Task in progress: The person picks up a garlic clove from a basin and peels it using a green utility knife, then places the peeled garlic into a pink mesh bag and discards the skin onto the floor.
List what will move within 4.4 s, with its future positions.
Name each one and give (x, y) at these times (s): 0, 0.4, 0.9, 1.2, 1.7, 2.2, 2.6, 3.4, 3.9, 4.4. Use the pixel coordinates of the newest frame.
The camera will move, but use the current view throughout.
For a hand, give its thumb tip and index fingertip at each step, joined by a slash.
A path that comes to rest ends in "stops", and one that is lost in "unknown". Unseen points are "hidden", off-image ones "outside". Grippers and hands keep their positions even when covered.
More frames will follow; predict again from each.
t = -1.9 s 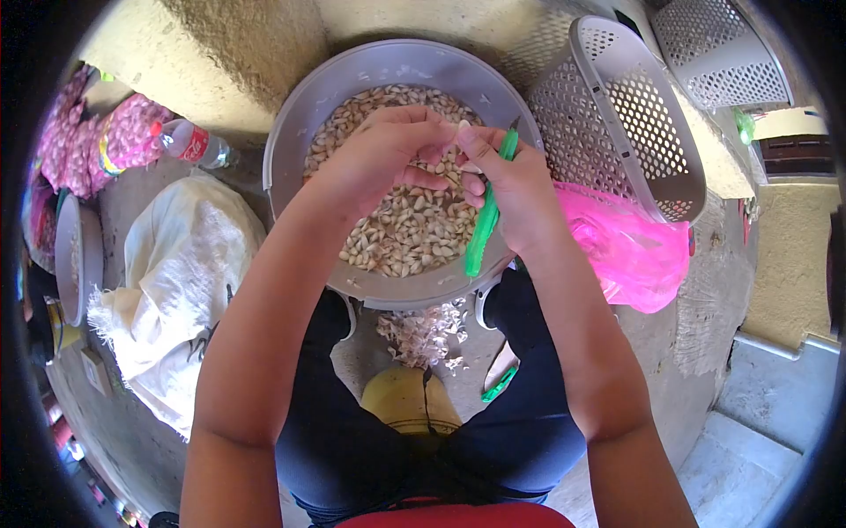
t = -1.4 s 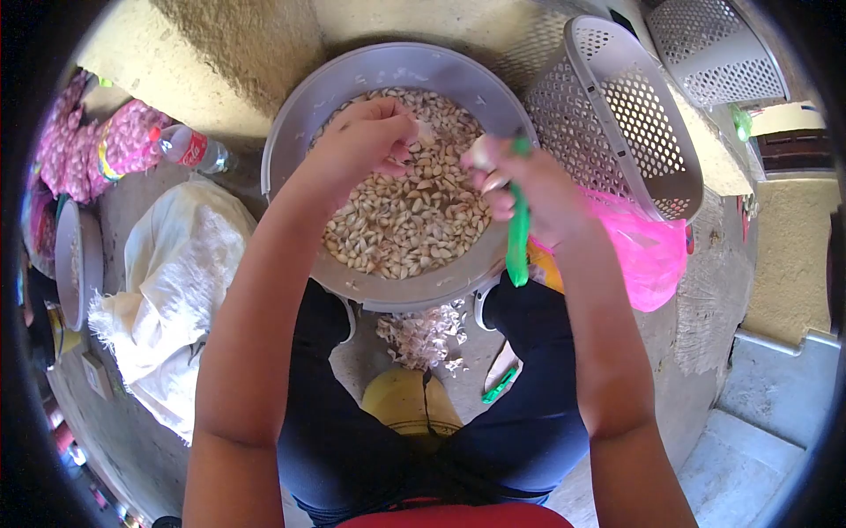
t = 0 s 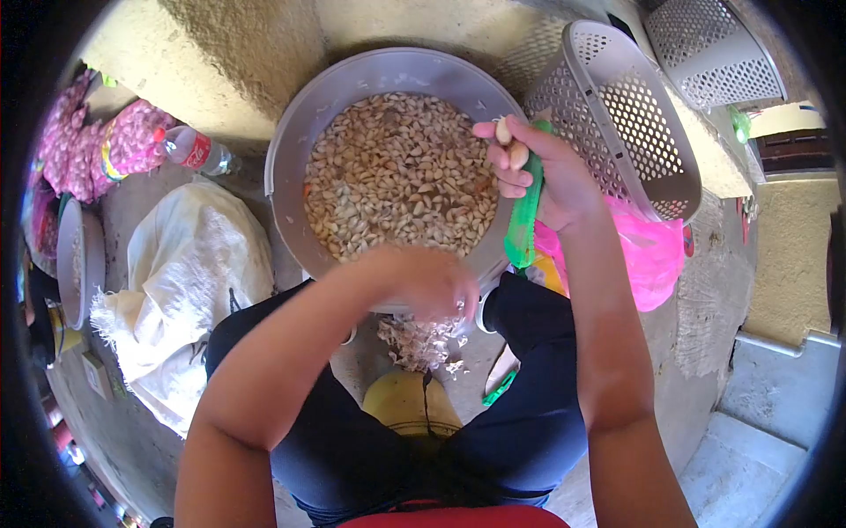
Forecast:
green utility knife: (527, 198) (504, 203) (502, 191) (502, 200) (501, 195) (497, 203) (497, 194) (493, 195) (487, 188) (477, 166)
garlic clove: (504, 131) (465, 144) (450, 124) (450, 122) (440, 121) (451, 124) (460, 123) (457, 121) (454, 135) (451, 149)
garlic clove: (518, 154) (486, 175) (482, 182) (476, 183) (472, 171) hidden hidden hidden hidden hidden
left hand: (457, 317)/(456, 315) (463, 142)/(463, 140) (438, 118)/(447, 115) (427, 116)/(442, 108) (427, 123)/(439, 108) (436, 122)/(447, 116) (441, 124)/(453, 117) (441, 129)/(452, 116) (444, 125)/(453, 114) (437, 139)/(448, 162)
right hand: (514, 120)/(481, 135) (472, 138)/(451, 163) (451, 141)/(461, 155) (458, 145)/(461, 157) (481, 149)/(461, 148) (463, 134)/(456, 138) (440, 127)/(472, 142) (439, 132)/(468, 145) (445, 127)/(468, 136) (435, 164)/(468, 156)

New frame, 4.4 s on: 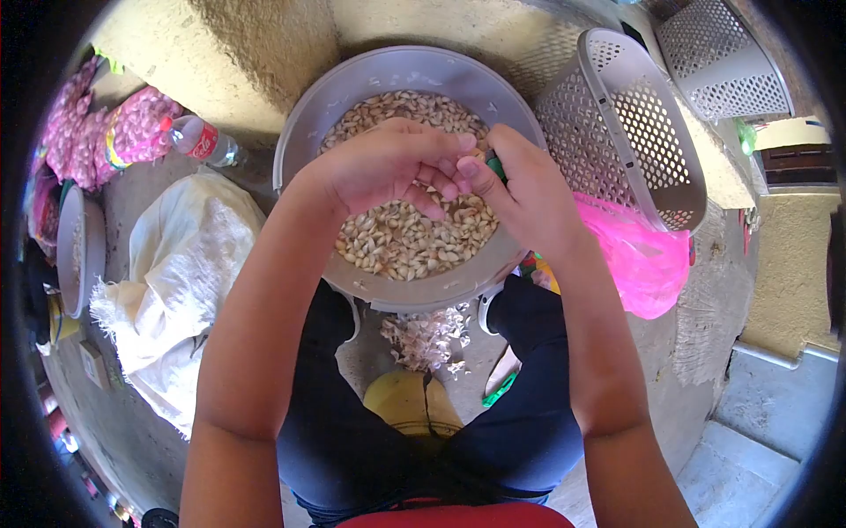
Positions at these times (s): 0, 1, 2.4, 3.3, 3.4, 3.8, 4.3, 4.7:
green utility knife: (500, 172) (506, 166) (525, 207) (525, 202) (525, 201) (512, 168) (520, 203) (525, 212)
garlic clove: (476, 153) (485, 134) (479, 132) (480, 146) (481, 150) (479, 154) (477, 162) (477, 142)
left hand: (463, 143)/(471, 165) (477, 123)/(483, 142) (472, 133)/(471, 122) (472, 145)/(469, 137) (474, 148)/(471, 139) (473, 156)/(468, 145) (469, 153)/(467, 149) (469, 144)/(467, 135)
right hand: (460, 168)/(490, 161) (470, 155)/(494, 148) (481, 144)/(486, 139) (485, 147)/(492, 139) (488, 149)/(494, 142) (484, 162)/(499, 147) (483, 155)/(487, 147) (486, 150)/(485, 147)

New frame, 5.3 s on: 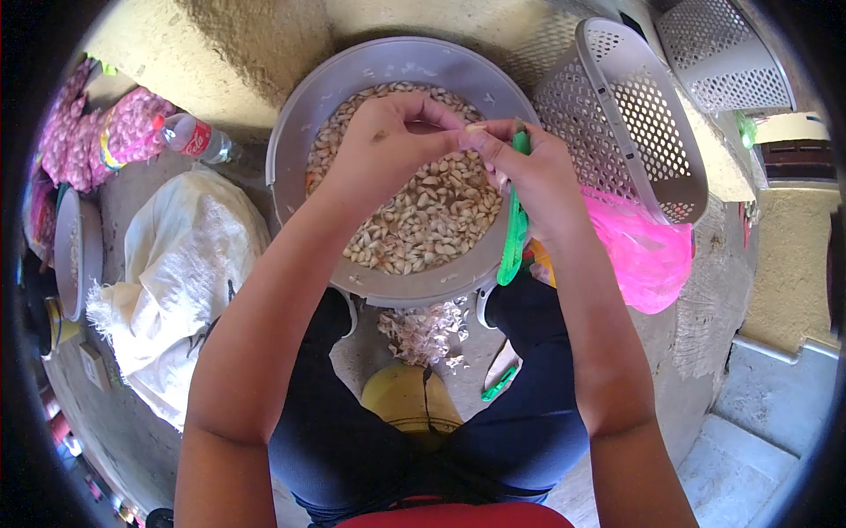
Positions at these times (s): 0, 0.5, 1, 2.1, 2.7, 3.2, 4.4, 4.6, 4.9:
green utility knife: (516, 209) (516, 206) (507, 210) (510, 205) (510, 199) (499, 203) (531, 207) (617, 179) (598, 191)
garlic clove: (475, 131) (480, 131) (479, 133) (472, 138) (465, 145) (461, 139) (486, 140) hidden hidden
papery garlic skin: hidden hidden hidden (452, 126) (452, 126) (441, 113) (446, 150) (446, 152) (465, 243)
left hand: (467, 142)/(457, 133) (465, 134)/(463, 128) (467, 130)/(459, 126) (444, 120)/(447, 110) (457, 132)/(457, 132) (456, 122)/(463, 137) (443, 154)/(437, 155) (445, 164)/(436, 159) (455, 255)/(452, 247)
right hand: (473, 137)/(475, 138) (479, 133)/(475, 133) (483, 130)/(470, 128) (473, 145)/(476, 143) (466, 154)/(473, 141) (464, 146)/(464, 142) (491, 134)/(489, 138) (653, 108)/(647, 122) (612, 106)/(601, 114)

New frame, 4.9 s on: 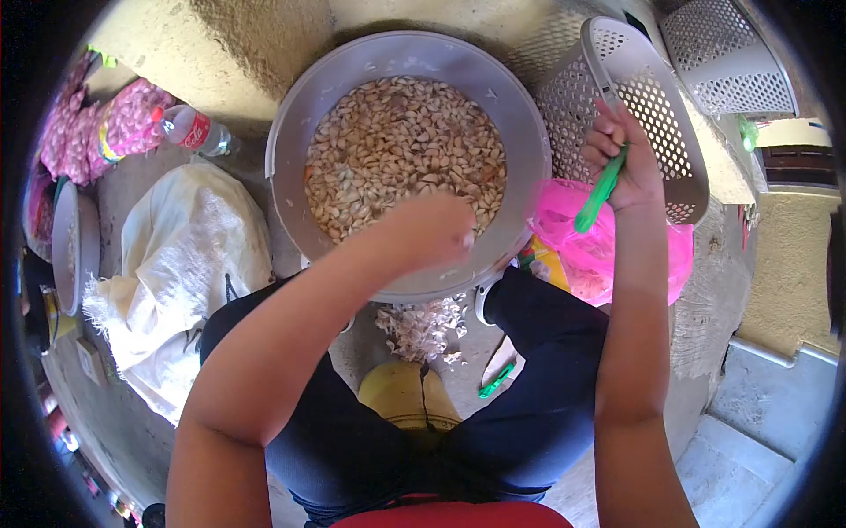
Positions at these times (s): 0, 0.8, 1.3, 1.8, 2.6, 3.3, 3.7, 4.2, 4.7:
green utility knife: (603, 189) (530, 210) (493, 192) (524, 197) (518, 184) (508, 189) (515, 179) (521, 187) (521, 171)
garlic clove: hidden (509, 151) (477, 137) (465, 118) (475, 116) (469, 111) (486, 110) (478, 108) (484, 119)
left hand: (457, 251)/(455, 243) (483, 166)/(473, 173) (471, 130)/(464, 130) (449, 104)/(465, 101) (477, 132)/(471, 115) (474, 128)/(460, 110) (446, 105)/(468, 110) (462, 104)/(472, 109) (467, 111)/(470, 115)
right hand: (619, 104)/(607, 112) (511, 121)/(494, 133) (486, 121)/(469, 128) (473, 121)/(492, 150) (478, 119)/(482, 121) (486, 120)/(481, 120) (490, 111)/(487, 105) (466, 139)/(478, 135) (474, 134)/(487, 137)

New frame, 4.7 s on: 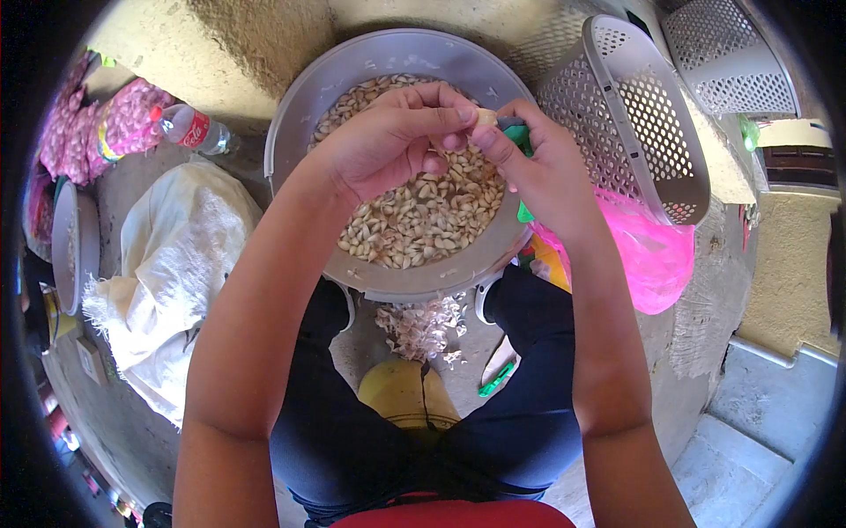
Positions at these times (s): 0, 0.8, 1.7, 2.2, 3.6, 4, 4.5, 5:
green utility knife: (522, 172) (515, 143) (527, 188) (531, 198) (523, 197) (509, 161) (505, 172) (529, 198)
garlic clove: (484, 119) (490, 114) (484, 131) (487, 141) (478, 144) (483, 146) (486, 158) hidden
left hand: (467, 111)/(470, 115) (464, 108)/(472, 110) (484, 132)/(478, 124) (464, 150)/(468, 142) (474, 147)/(465, 146) (467, 159)/(465, 152) (466, 167)/(466, 161) (448, 119)/(446, 115)
right hand: (474, 134)/(488, 137) (475, 131)/(497, 136) (493, 125)/(491, 121) (498, 139)/(497, 142) (476, 142)/(481, 136) (479, 166)/(488, 149) (482, 181)/(490, 163) (501, 138)/(497, 152)

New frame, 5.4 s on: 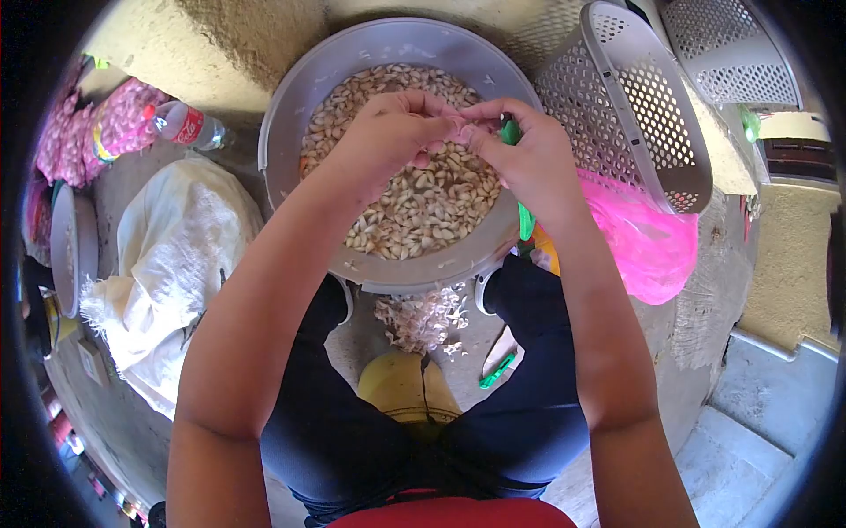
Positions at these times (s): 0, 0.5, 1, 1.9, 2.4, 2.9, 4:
green utility knife: (520, 181) (664, 188) (659, 203) (515, 181) (519, 185) (528, 167) (540, 190)
garlic clove: hidden (429, 139) (463, 141) (468, 92) (472, 92) (473, 95) (463, 89)
left hand: (458, 120)/(455, 120) (444, 123)/(454, 119) (469, 133)/(467, 128) (460, 78)/(473, 72) (461, 82)/(472, 76) (459, 85)/(466, 79) (451, 86)/(465, 73)
right hand: (468, 135)/(472, 118) (679, 124)/(684, 117) (669, 138)/(670, 132) (478, 107)/(479, 96) (487, 106)/(479, 95) (480, 102)/(487, 104) (491, 131)/(506, 136)

